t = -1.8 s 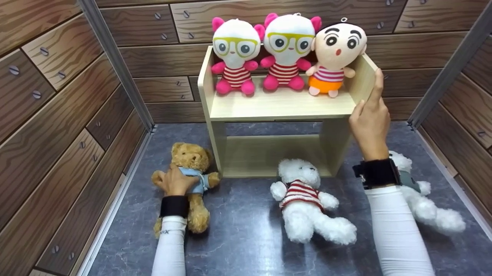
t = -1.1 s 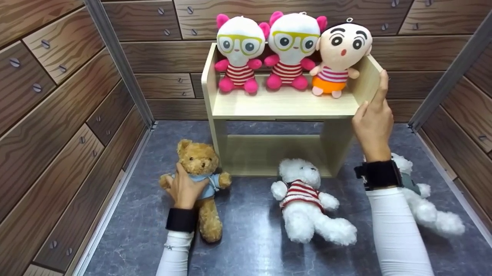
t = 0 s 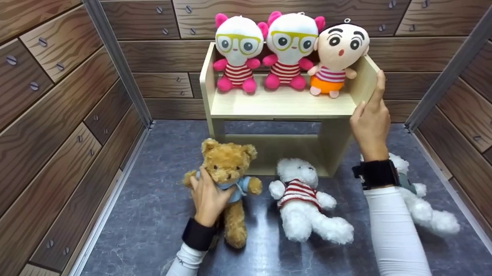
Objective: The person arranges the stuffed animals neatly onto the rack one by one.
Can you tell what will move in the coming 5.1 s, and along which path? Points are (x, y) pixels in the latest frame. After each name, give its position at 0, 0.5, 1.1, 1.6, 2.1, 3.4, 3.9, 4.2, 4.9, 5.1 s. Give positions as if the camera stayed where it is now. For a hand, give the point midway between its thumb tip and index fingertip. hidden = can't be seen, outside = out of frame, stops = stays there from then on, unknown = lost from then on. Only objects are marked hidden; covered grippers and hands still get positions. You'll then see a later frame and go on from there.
brown teddy bear in blue shirt: (224, 189) (245, 174) (251, 148) (251, 140) (249, 138) stops
left hand: (231, 177) (246, 163) (249, 144) (247, 134) (245, 131) (246, 134) (257, 143) stops
right hand: (374, 94) (375, 94) (375, 94) (375, 94) (374, 94) (375, 94) (375, 94) (375, 95) (373, 100) (367, 110)

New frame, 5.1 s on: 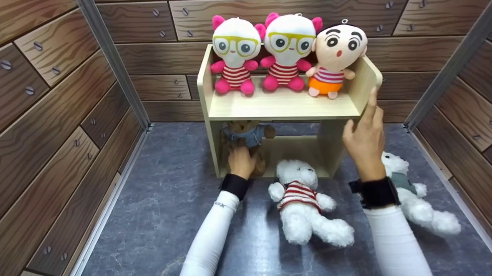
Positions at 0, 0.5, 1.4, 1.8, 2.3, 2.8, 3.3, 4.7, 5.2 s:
white teddy bear in red striped shirt: (299, 197) (299, 197) (305, 197) (306, 198) (306, 194) (304, 164) (299, 147) (289, 140) (289, 141)
left hand: (257, 149) (226, 123) (216, 111) stops
right hand: (366, 110) (325, 155) (304, 193) (305, 194) (309, 184) (308, 156) (306, 143) (300, 138) (293, 149)

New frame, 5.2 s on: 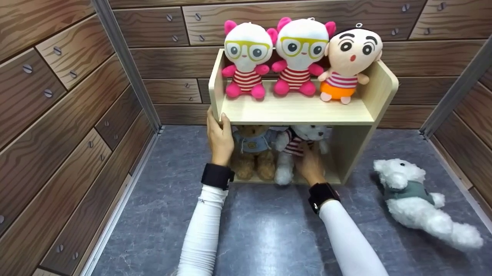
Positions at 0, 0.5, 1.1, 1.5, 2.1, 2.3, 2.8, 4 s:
right hand: (303, 154) (299, 156) (298, 155) (298, 156) (301, 157) (302, 158) (310, 162) (416, 194)

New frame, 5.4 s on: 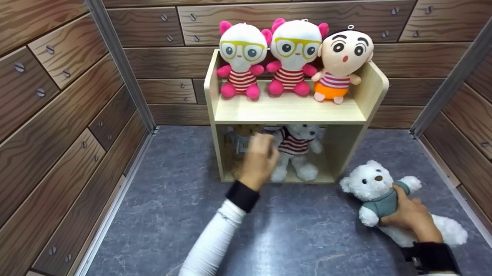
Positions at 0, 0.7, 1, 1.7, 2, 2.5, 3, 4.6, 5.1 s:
white teddy bear in green shirt: (387, 202) (380, 202) (366, 201) (325, 185) (319, 176) (320, 173) (320, 173) (318, 167) (318, 164)
left hand: (279, 146) (311, 151) (307, 151) (302, 145) (296, 146) (297, 148) (301, 156) (308, 176) (310, 177)
right hand: (390, 203) (384, 203) (372, 201) (336, 184) (332, 172) (333, 170) (334, 172) (331, 167) (329, 164)

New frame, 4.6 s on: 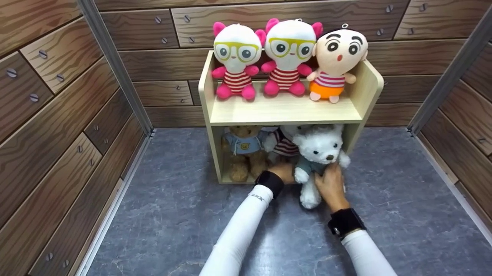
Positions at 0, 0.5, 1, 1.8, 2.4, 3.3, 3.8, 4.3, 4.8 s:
white teddy bear in green shirt: (316, 167) (315, 164) (315, 160) (315, 160) (315, 160) stops
left hand: (306, 176) (308, 177) (305, 177) (300, 138) (293, 143) (283, 144) (289, 146) (296, 154) (292, 153)
right hand: (329, 167) (327, 163) (322, 163) stops

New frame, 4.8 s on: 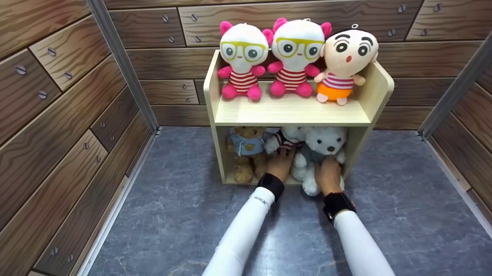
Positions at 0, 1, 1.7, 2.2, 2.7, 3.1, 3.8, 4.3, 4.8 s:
left hand: (297, 155) (295, 170) (299, 168) (302, 172) (302, 174) (301, 177) (302, 173) stops
right hand: (325, 163) (326, 162) (326, 159) (323, 160) (323, 160) (329, 147) (323, 134) stops

